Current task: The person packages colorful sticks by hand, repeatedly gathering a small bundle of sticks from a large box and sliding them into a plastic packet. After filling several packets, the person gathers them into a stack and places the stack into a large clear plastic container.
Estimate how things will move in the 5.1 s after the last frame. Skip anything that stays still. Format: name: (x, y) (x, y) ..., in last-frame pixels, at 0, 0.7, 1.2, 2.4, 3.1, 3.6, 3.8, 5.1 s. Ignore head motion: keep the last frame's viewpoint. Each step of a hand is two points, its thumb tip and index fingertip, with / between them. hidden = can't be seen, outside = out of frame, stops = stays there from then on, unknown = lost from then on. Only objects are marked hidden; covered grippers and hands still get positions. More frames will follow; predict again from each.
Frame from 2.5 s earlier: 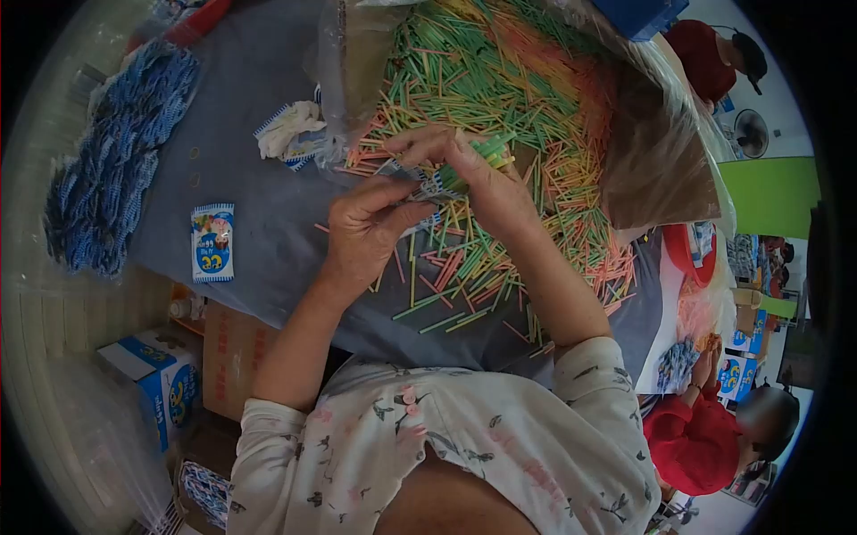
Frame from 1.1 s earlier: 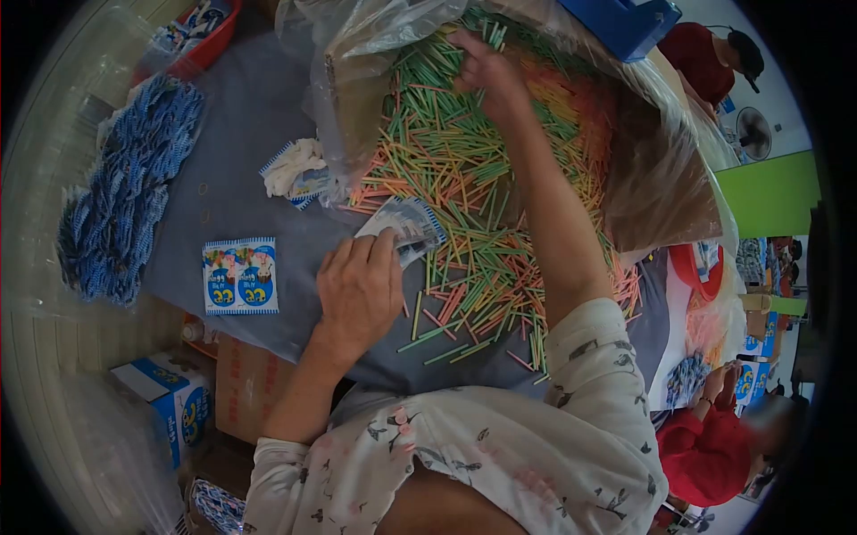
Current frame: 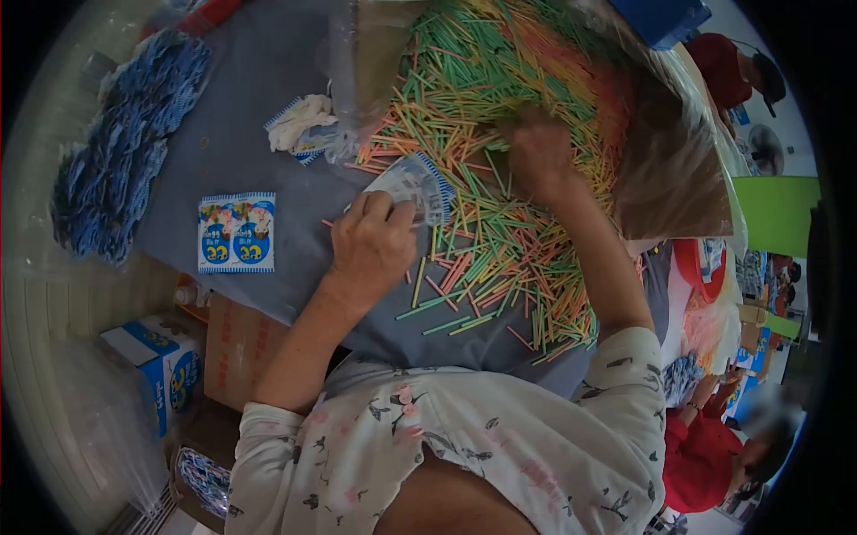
blue and white plastic packet: (418, 194) (410, 206) (441, 186) (392, 182) (327, 234) (265, 241) stops
bundle of colorful sticks: (516, 138) (525, 137) (565, 166) hidden hidden hidden hidden hidden
left hand: (401, 224)/(399, 218) (388, 240)/(395, 228) (440, 208)/(436, 198) (410, 209)/(411, 188) (322, 243)/(323, 241) (402, 241)/(401, 219) (409, 236)/(409, 221) (394, 223)/(401, 212)
right hand: (513, 138)/(509, 128) (526, 112)/(507, 121) (565, 130)/(501, 137) (404, 165)/(367, 146) (414, 107)/(401, 83) (430, 16)/(436, 2) (447, 3)/outside (511, 104)/(505, 107)

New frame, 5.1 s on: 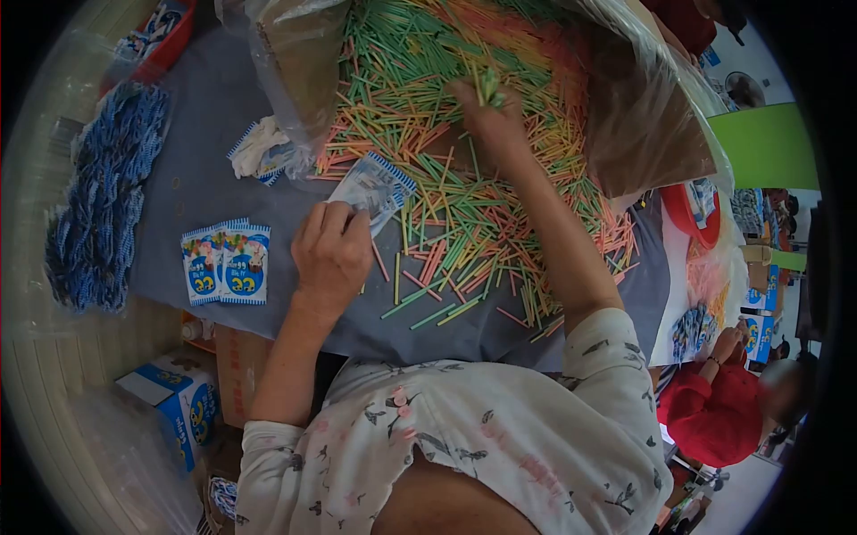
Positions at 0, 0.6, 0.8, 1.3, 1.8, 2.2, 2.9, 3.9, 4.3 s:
blue and white plastic packet: (374, 191) (364, 191) (368, 194) (364, 195) (373, 190) (373, 189) (374, 190) (383, 164) (405, 190)
bundle of colorful sticks: (486, 88) (530, 97) (466, 141) (482, 95) (502, 121) (457, 137) (512, 82) (403, 134) hidden
left hand: (358, 224)/(363, 212) (350, 209)/(340, 203) (350, 226)/(342, 217) (336, 228)/(332, 221) (353, 224)/(348, 208) (355, 223)/(349, 223) (353, 219)/(342, 212) (378, 195)/(372, 176) (415, 212)/(413, 185)
right hand: (453, 83)/(449, 88) (494, 77)/(469, 85) (463, 152)/(457, 137) (455, 100)/(453, 97) (474, 124)/(462, 128) (449, 143)/(439, 131) (490, 77)/(487, 76) (381, 122)/(340, 114) (371, 134)/(346, 149)

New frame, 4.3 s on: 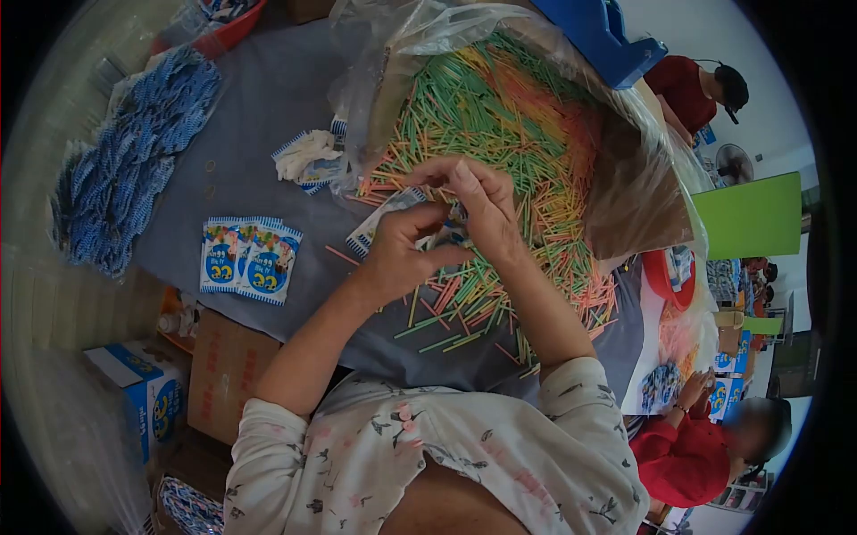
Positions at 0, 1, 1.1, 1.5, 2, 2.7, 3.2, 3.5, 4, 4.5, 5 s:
blue and white plastic packet: (446, 225) (287, 259) stops
blue and white plastic packet: (379, 223) (408, 210) (408, 211) (415, 211) (418, 221) (420, 221) (443, 198) (444, 201) (448, 192) (425, 216) (423, 210)
bundle of green sticks: hidden hidden hidden hidden (512, 91) (527, 150) (523, 172) (496, 184) (511, 173) (505, 178) (490, 186)
left hand: (453, 245)/(456, 222) (415, 250)/(410, 244) (413, 248)/(408, 246) (409, 234)/(404, 230) (390, 246)/(397, 233) (393, 242)/(398, 234) (423, 218)/(419, 206) (431, 214)/(428, 204) (430, 210)/(427, 196) (399, 225)/(402, 221) (412, 231)/(403, 226)
right hand: (451, 171)/(418, 179) (464, 113)/(478, 108) (469, 110)/(479, 107) (473, 104)/(479, 88) (486, 83)/(480, 91) (513, 121)/(489, 134) (566, 140)/(502, 157) (504, 156)/(444, 177) (551, 144)/(482, 152) (537, 145)/(478, 155) (532, 164)/(456, 172)

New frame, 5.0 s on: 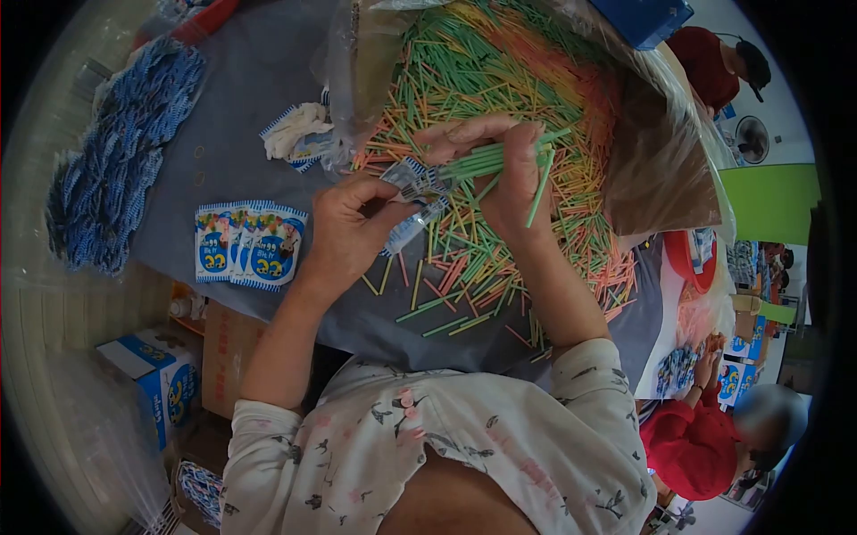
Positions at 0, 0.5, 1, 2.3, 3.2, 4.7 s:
blue and white plastic packet: (418, 186) (439, 172) (494, 133) (480, 145) (287, 253) (292, 256)
blue and white plastic packet: hidden hidden (409, 216) (409, 216) (409, 216) (412, 197)
bundle of green sticks: (493, 158) (475, 148) hidden hidden hidden hidden
left hand: (410, 208)/(398, 203) (436, 190)/(428, 177) (473, 156)/(475, 137) (455, 162)/(465, 135) (274, 275)/(268, 245) (395, 236)/(395, 234)
right hand: (542, 132)/(452, 142) (461, 135)/(409, 149) (512, 96)/(463, 83) (522, 164)/(542, 142) (459, 112)/(453, 110) (487, 40)/(472, 54)

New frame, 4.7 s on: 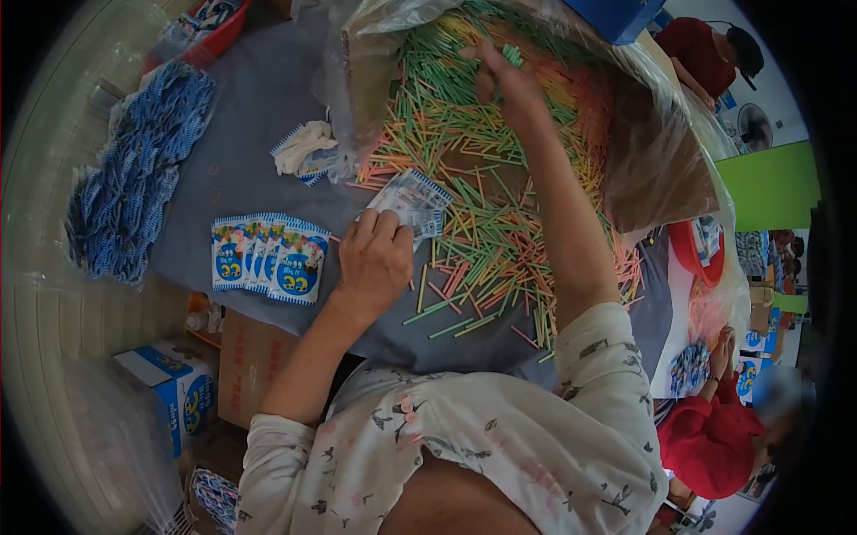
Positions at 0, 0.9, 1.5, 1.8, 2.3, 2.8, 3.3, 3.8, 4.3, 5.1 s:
blue and white plastic packet: (412, 205) (459, 183) (463, 184) (472, 160) (327, 252) (300, 254) stops
blue and white plastic packet: hidden hidden hidden hidden (403, 213) (414, 196) (410, 198) (412, 194) (418, 200) (414, 204)
bundle of green sticks: (506, 60) (509, 171) (509, 179) (480, 156) hidden hidden hidden hidden hidden hidden
bundle of green sticks: hidden hidden hidden hidden hidden hidden hidden hidden (487, 56) (512, 96)
left hand: (399, 242)/(399, 240) (446, 201)/(445, 189) (448, 203)/(448, 191) (459, 190)/(457, 174) (319, 269)/(314, 244) (419, 241)/(416, 219) (416, 233)/(412, 225) (413, 223)/(410, 217) (412, 216)/(401, 224) (401, 233)/(396, 235)
right hand: (474, 51)/(463, 66) (534, 150)/(448, 154) (519, 175)/(452, 153) (498, 146)/(450, 111) (482, 89)/(479, 81) (434, 57)/(449, 53) (424, 76)/(434, 74) (435, 76)/(444, 69) (454, 58)/(457, 64) (489, 83)/(463, 85)

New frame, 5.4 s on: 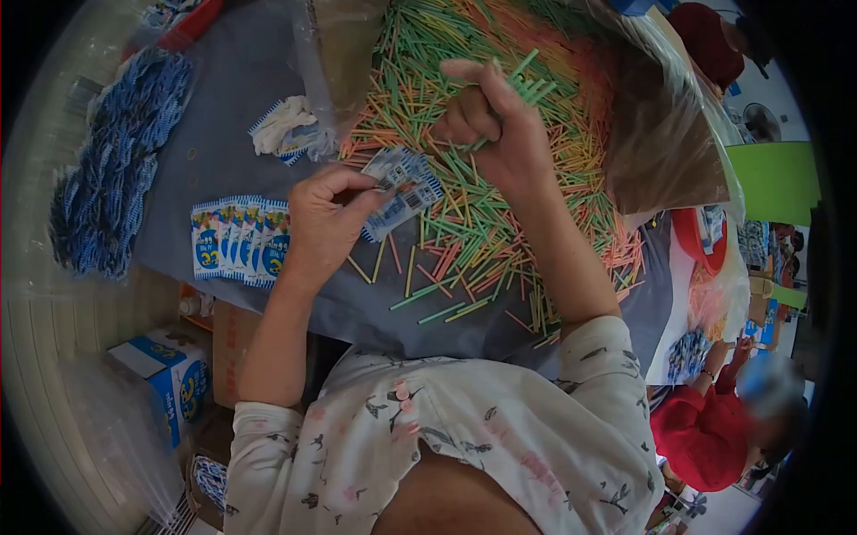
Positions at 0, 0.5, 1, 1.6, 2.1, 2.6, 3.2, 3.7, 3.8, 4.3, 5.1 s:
blue and white plastic packet: (399, 181) (447, 165) (476, 144) (484, 184) (299, 238) (285, 252) stops
blue and white plastic packet: hidden hidden (348, 202) (348, 202) (348, 202) (377, 170) (405, 179) (390, 179) (390, 180) (394, 181) (440, 149)
bundle of green sticks: (516, 96) (519, 154) hidden hidden hidden hidden hidden hidden hidden hidden hidden
bundle of green sticks: hidden hidden hidden hidden hidden hidden (491, 37) (482, 46) (490, 44) (504, 65) (494, 115)
left hand: (380, 198)/(374, 193) (445, 191)/(438, 179) (459, 172)/(456, 156) (464, 202)/(472, 191) (294, 245)/(293, 232) (400, 213)/(396, 211) (375, 196)/(368, 199) (390, 216)/(387, 209) (390, 220)/(389, 213) (389, 196)/(382, 186) (427, 163)/(424, 150)
right hand: (496, 62)/(441, 73) (485, 143)/(427, 148) (509, 101)/(440, 88) (504, 133)/(447, 106) (463, 82)/(477, 73) (472, 58)/(477, 47) (473, 62)/(467, 57) (456, 58)/(464, 56) (465, 52)/(470, 58) (492, 35)/(457, 52) (481, 80)/(424, 105)

